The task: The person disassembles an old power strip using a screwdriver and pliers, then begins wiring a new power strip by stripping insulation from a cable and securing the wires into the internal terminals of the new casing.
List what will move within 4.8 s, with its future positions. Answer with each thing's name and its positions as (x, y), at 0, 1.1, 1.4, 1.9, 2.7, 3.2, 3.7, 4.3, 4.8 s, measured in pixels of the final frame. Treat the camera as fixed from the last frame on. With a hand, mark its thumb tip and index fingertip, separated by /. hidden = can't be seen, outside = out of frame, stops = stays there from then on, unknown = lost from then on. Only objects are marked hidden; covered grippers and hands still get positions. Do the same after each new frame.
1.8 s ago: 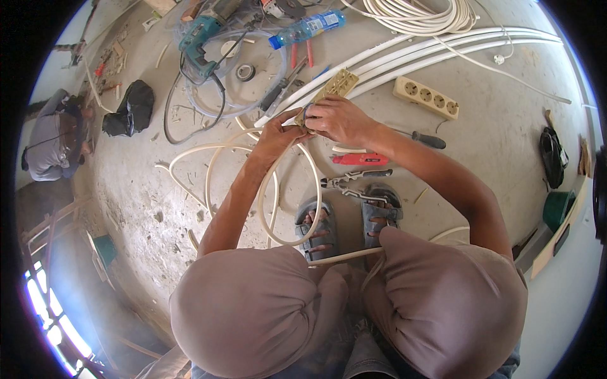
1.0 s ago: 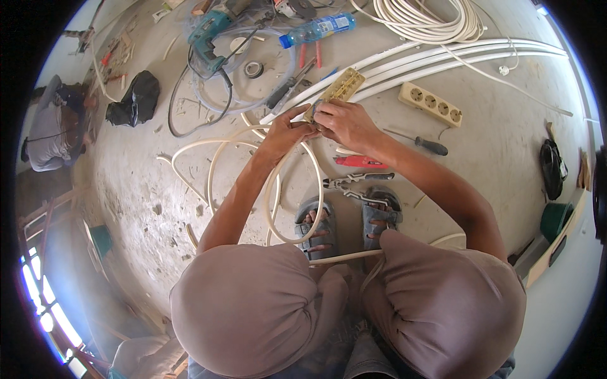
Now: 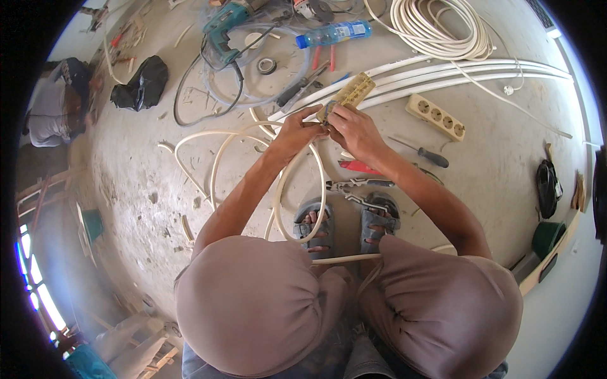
dark-handled screwdriver: (425, 154) (425, 154) (419, 151) (408, 117) (365, 104) (357, 106) (355, 109) (348, 117) (343, 118)
right hand: (334, 131)/(333, 124) (343, 134)/(331, 122) (426, 157)/(425, 140) (431, 120)/(427, 108) (382, 106)/(375, 90) (368, 100)/(363, 87) (362, 101)/(355, 86) (350, 120)/(346, 104) (349, 131)/(336, 119)

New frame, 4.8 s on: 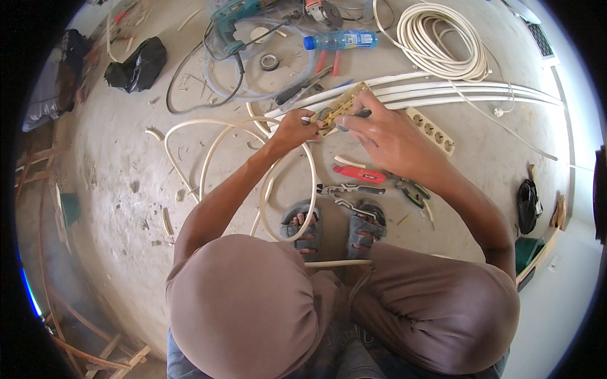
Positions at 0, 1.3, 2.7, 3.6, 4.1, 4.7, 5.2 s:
power strip base with brass terminals: (340, 107) (342, 87) (220, 33) (139, 129) (143, 122) (147, 101) (142, 119)
dark-handled screwdriver: (345, 122) (417, 137) (414, 161) stops
looped white power cable: (267, 176) (273, 162) (318, 160) (259, 194) (259, 190) (263, 179) (252, 187)
left hand: (322, 124)/(318, 121) (316, 109)/(313, 105) (200, 50)/(259, 51) (122, 135)/(150, 107) (125, 130)/(151, 106) (130, 110)/(156, 87) (122, 125)/(157, 94)
right hand: (356, 135)/(344, 122) (433, 148)/(431, 138) (268, 167)/(265, 172) (407, 127)/(406, 118) (425, 175)/(425, 176) (492, 225)/(484, 226) (437, 150)/(443, 131)

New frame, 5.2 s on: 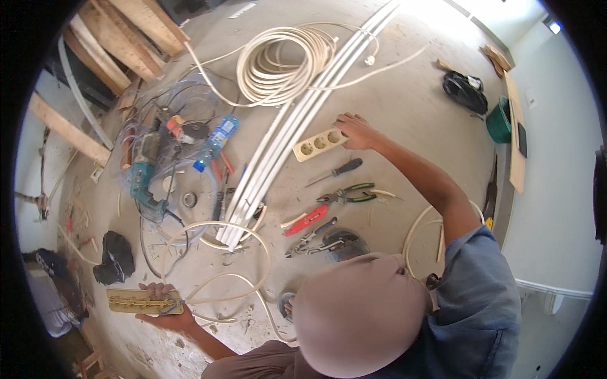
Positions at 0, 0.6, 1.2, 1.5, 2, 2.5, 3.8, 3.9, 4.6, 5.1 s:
power strip base with brass terminals: (144, 302) (153, 298) (155, 297) (155, 305) (155, 305) (155, 295) (149, 292) (149, 284) (141, 269) (135, 250)
cream four-socket power strip cover: (324, 142) (227, 181) (237, 202) (293, 195) (293, 180) (260, 192) (155, 262) (147, 265) (132, 260) (130, 241)
looped white power cable: (242, 294) (235, 285) (237, 288) (237, 292) (243, 289) (238, 287) (219, 292) (218, 291) (179, 322) (181, 320)
left hand: (136, 314)/(140, 282) (149, 315)/(150, 284) (150, 313)/(154, 281) (151, 321)/(152, 290) (149, 320)/(151, 290) (149, 310)/(152, 280) (144, 308)/(146, 270) (142, 300)/(147, 259) (136, 279)/(140, 237) (133, 262)/(141, 221)
right hand: (346, 145)/(335, 127) (270, 174)/(246, 146) (240, 178)/(223, 150) (286, 172)/(277, 184) (310, 192)/(301, 155) (277, 193)/(272, 175) (187, 284)/(160, 243) (180, 284)/(152, 248) (160, 272)/(132, 231) (162, 254)/(135, 216)

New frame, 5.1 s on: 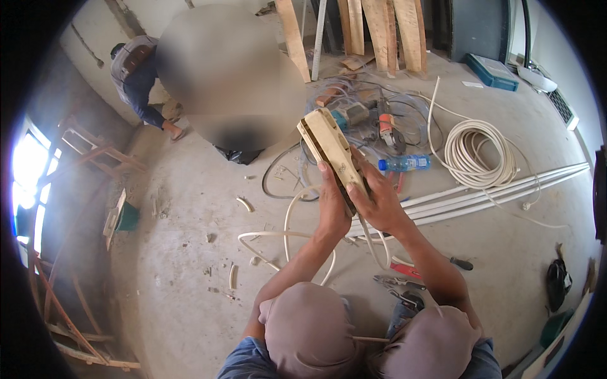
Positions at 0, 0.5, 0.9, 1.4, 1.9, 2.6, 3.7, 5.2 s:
power strip base with brass terminals: (322, 161) (322, 152) (276, 199) (269, 209) (276, 205) hidden hidden (301, 223)
cream four-socket power strip cover: (338, 154) (346, 151) (286, 190) (278, 199) (285, 198) (285, 206) (305, 206) (315, 214)
dark-handled screwdriver: (458, 262) (458, 262) (458, 262) (458, 262) (458, 262) (458, 262) (470, 231) (395, 209)
looped white power cable: (287, 234) (287, 233) (384, 228) (384, 236) (387, 231) (388, 240) (356, 267) (359, 276)
left hand: (318, 166)/(344, 152) (318, 159)/(349, 152) (260, 198)/(299, 182) (253, 205)/(292, 189) (273, 212)/(299, 182) (267, 200)/(276, 171) (292, 194)/(288, 154) (320, 205)/(301, 163)
right hand: (348, 188)/(358, 148) (349, 187)/(365, 144) (306, 238)/(320, 193) (300, 248)/(313, 197) (304, 247)/(319, 196) (301, 256)/(314, 207) (481, 247)/(486, 232) (414, 230)/(424, 211)

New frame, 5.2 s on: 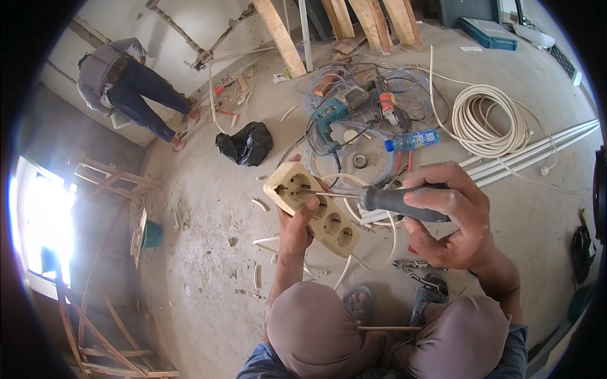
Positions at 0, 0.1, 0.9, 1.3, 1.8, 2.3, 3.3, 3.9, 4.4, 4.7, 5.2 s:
power strip base with brass terminals: (302, 220) (302, 220) (300, 218) (298, 211) (304, 202) (333, 217) (324, 209) (310, 208) (318, 209) (318, 207) (313, 210)
cream four-socket power strip cover: (314, 208) (314, 209) (314, 207) (316, 208) (323, 200) (338, 202) (336, 205) (323, 209) stops
dark-handled screwdriver: (377, 199) (378, 198) (379, 197) (377, 195) (385, 184) (438, 162) (403, 184) (383, 191) (392, 189) (393, 190) (388, 199)
looped white power cable: (365, 267) (366, 267) (365, 267) (366, 268) (372, 262) (279, 250) (293, 211) (385, 231) (389, 233) (390, 232) (390, 253)
left hand: (315, 200)/(296, 160) (316, 201)/(298, 160) (318, 197)/(299, 161) (319, 196)/(300, 163) (326, 192)/(305, 159) (355, 196)/(327, 155) (349, 195)/(329, 172) (338, 199)/(313, 167) (347, 201)/(319, 166) (346, 200)/(322, 168) (340, 201)/(314, 166)
right hand: (408, 217)/(412, 198) (415, 215)/(416, 193) (404, 219)/(408, 168) (405, 217)/(404, 175) (417, 200)/(408, 150) (472, 167)/(467, 132) (433, 200)/(419, 169) (419, 206)/(411, 170) (424, 208)/(414, 175) (421, 209)/(416, 178) (428, 220)/(405, 203)

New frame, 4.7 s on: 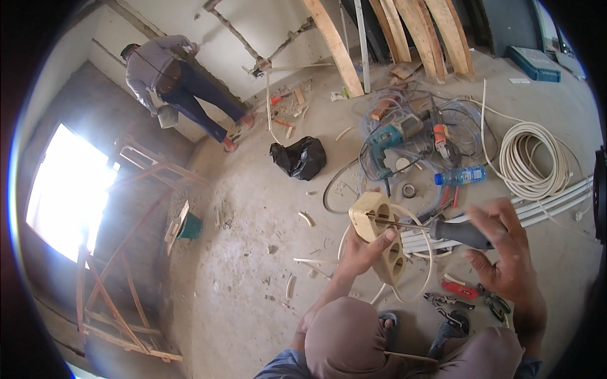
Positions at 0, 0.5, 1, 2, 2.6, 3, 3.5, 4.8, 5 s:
power strip base with brass terminals: (367, 235) (362, 237) (355, 225) (342, 205) (343, 203) (351, 203) (355, 203) stops
cream four-socket power strip cover: (379, 237) (375, 237) (376, 233) (351, 195) (355, 194) (362, 193) (371, 194) (366, 192) (371, 193)
dark-handled screwdriver: (439, 229) (434, 236) (436, 229) (467, 249) (401, 219) (397, 215) (390, 226) stops
looped white power cable: (429, 267) (425, 287) (405, 291) (397, 283) (397, 282) (397, 282) (399, 280) (402, 284) (403, 283)
left hand: (394, 233)/(375, 197) (389, 232)/(368, 195) (377, 223)/(359, 194) (342, 222)/(378, 213) (372, 227)/(381, 220) (366, 227)/(383, 217) (371, 231)/(390, 224) (355, 224)/(381, 212) (362, 227)/(384, 213)
right hand: (461, 252)/(462, 223) (465, 262)/(449, 245) (458, 257)/(451, 229) (459, 256)/(461, 253) (404, 230)/(403, 219) (393, 226)/(394, 216) (394, 236)/(390, 223) stops

